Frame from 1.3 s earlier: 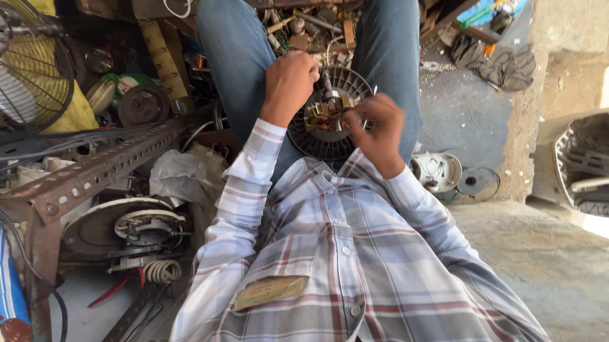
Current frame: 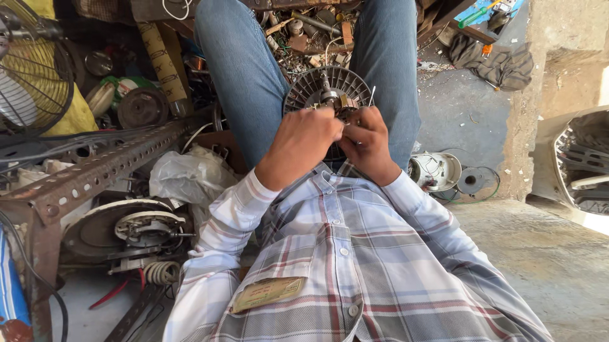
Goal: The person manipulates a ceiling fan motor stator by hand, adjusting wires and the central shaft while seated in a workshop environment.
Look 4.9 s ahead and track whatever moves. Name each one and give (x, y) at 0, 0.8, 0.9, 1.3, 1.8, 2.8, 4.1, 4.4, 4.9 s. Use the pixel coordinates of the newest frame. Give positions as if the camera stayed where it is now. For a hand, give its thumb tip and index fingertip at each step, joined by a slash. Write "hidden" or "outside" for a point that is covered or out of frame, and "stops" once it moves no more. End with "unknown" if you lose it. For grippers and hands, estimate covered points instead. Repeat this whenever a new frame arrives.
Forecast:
left hand: (341, 132)/(332, 135) (310, 76)/(294, 84) (309, 88)/(294, 96) (329, 126)/(316, 131) (340, 116)/(332, 116) (336, 141)/(334, 133) (337, 145)/(334, 141) (343, 88)/(338, 92) (310, 90)/(304, 93)
right hand: (336, 138)/(341, 131) (348, 80)/(337, 86) (346, 81)/(335, 88) (357, 90)/(345, 83) (343, 128)/(346, 122) (343, 126)/(340, 117) (339, 140)/(333, 130) (341, 124)/(344, 119) (349, 82)/(337, 90)

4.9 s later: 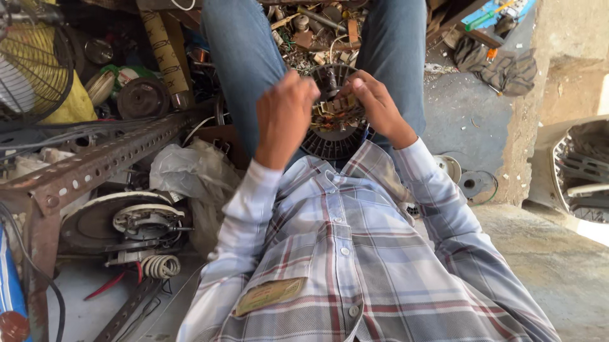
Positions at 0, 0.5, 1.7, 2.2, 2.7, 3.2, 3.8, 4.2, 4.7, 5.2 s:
ceiling fan motor stator with shaft: (335, 110) (337, 109) (336, 105) (350, 109) (333, 112) (335, 104) (334, 110) (336, 106) (335, 111) (329, 115)
left hand: (317, 88)/(310, 91) (340, 136)/(335, 139) (344, 130)/(338, 133) (356, 91)/(346, 96) (316, 72)/(309, 75) (342, 141)/(337, 142) (318, 66)/(309, 69) (333, 134)/(328, 136) (316, 107)/(313, 105) (306, 87)/(305, 89)
right hand: (357, 81)/(344, 89) (343, 140)/(345, 132) (341, 139)/(343, 130) (347, 122)/(349, 118) (350, 79)/(338, 88) (341, 141)/(343, 129) (361, 98)/(354, 92) (357, 79)/(344, 90) (353, 124)/(355, 111) (351, 103)/(344, 85)

